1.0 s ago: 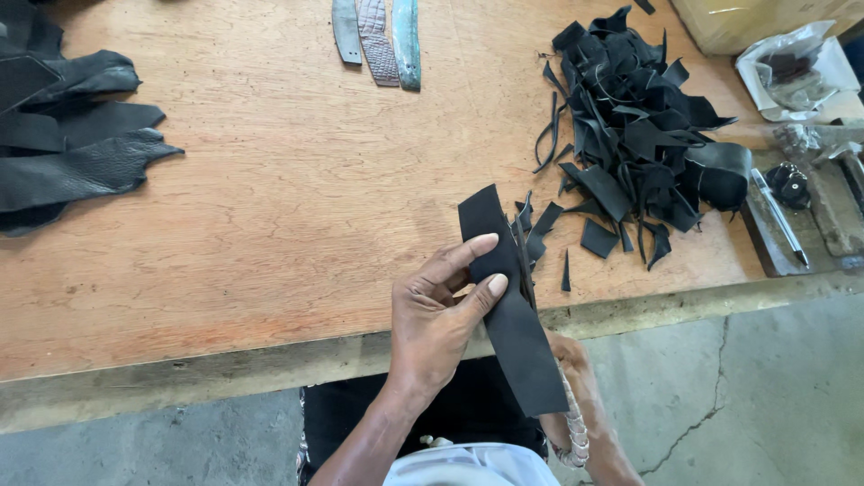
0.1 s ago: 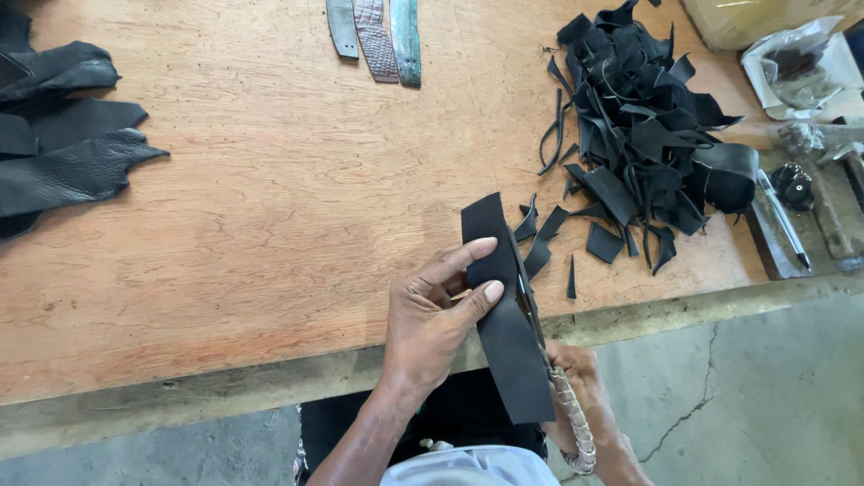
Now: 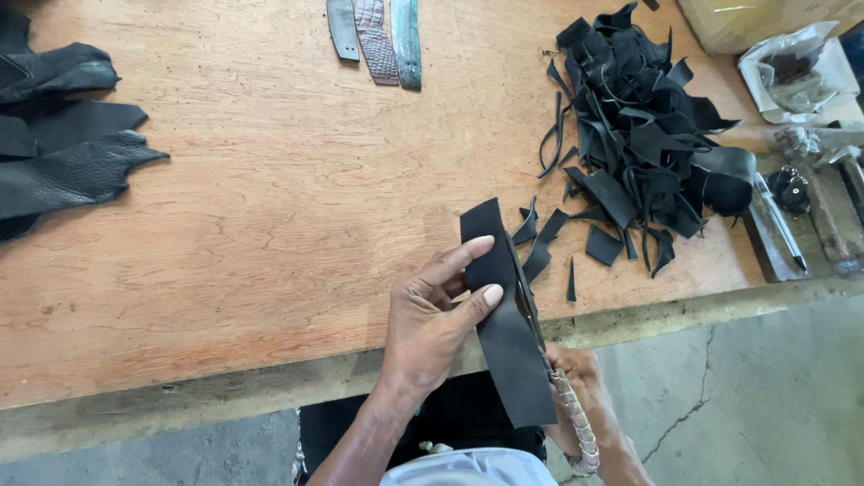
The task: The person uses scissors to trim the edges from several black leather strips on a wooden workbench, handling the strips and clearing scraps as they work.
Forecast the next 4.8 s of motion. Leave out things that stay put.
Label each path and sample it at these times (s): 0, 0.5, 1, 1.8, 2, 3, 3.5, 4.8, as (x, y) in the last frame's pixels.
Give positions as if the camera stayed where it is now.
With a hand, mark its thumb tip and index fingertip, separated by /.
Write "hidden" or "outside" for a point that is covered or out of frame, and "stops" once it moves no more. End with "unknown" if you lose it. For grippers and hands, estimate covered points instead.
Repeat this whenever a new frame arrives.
large scissors with wrapped handle: (544, 348) (548, 338) (546, 332) (525, 267) (549, 189) (561, 206) (480, 233) (616, 236)
wide matte black leather strip: (506, 317) (510, 327) (505, 322) (502, 278) (488, 227) hidden hidden hidden
left hand: (499, 296)/(490, 242) (505, 304)/(496, 243) (503, 297)/(493, 231) (499, 260)/(493, 189) (482, 236)/(476, 169) outside outside (356, 121)/(370, 134)
right hand: (518, 370)/(521, 379) (522, 349)/(517, 341) (525, 341)/(521, 356) (509, 281)/(494, 282) (531, 217)/(538, 230) (533, 229)/(532, 250) (456, 262)/(470, 285) (579, 254)/(579, 271)

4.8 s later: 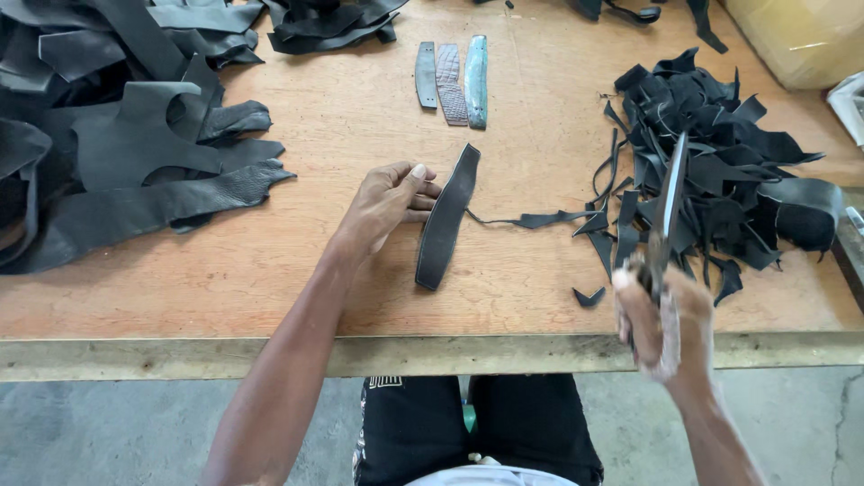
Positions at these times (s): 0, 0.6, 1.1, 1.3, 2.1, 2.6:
large scissors with wrapped handle: (656, 263) (579, 372) (558, 383) (573, 373) (589, 343) (573, 386)
tapered glossy dark leather strip: (447, 216) (451, 248) (412, 319) (426, 320) (498, 299) (479, 289)
left hand: (420, 167)/(433, 178) (453, 224)/(457, 201) (401, 278)/(414, 237) (415, 280)/(428, 242) (506, 345)/(509, 277) (459, 275)/(495, 256)
right hand: (617, 280)/(621, 297) (555, 387)/(566, 416) (531, 396)/(540, 421) (527, 404)/(530, 415) (530, 371)/(547, 381) (541, 402)/(536, 407)

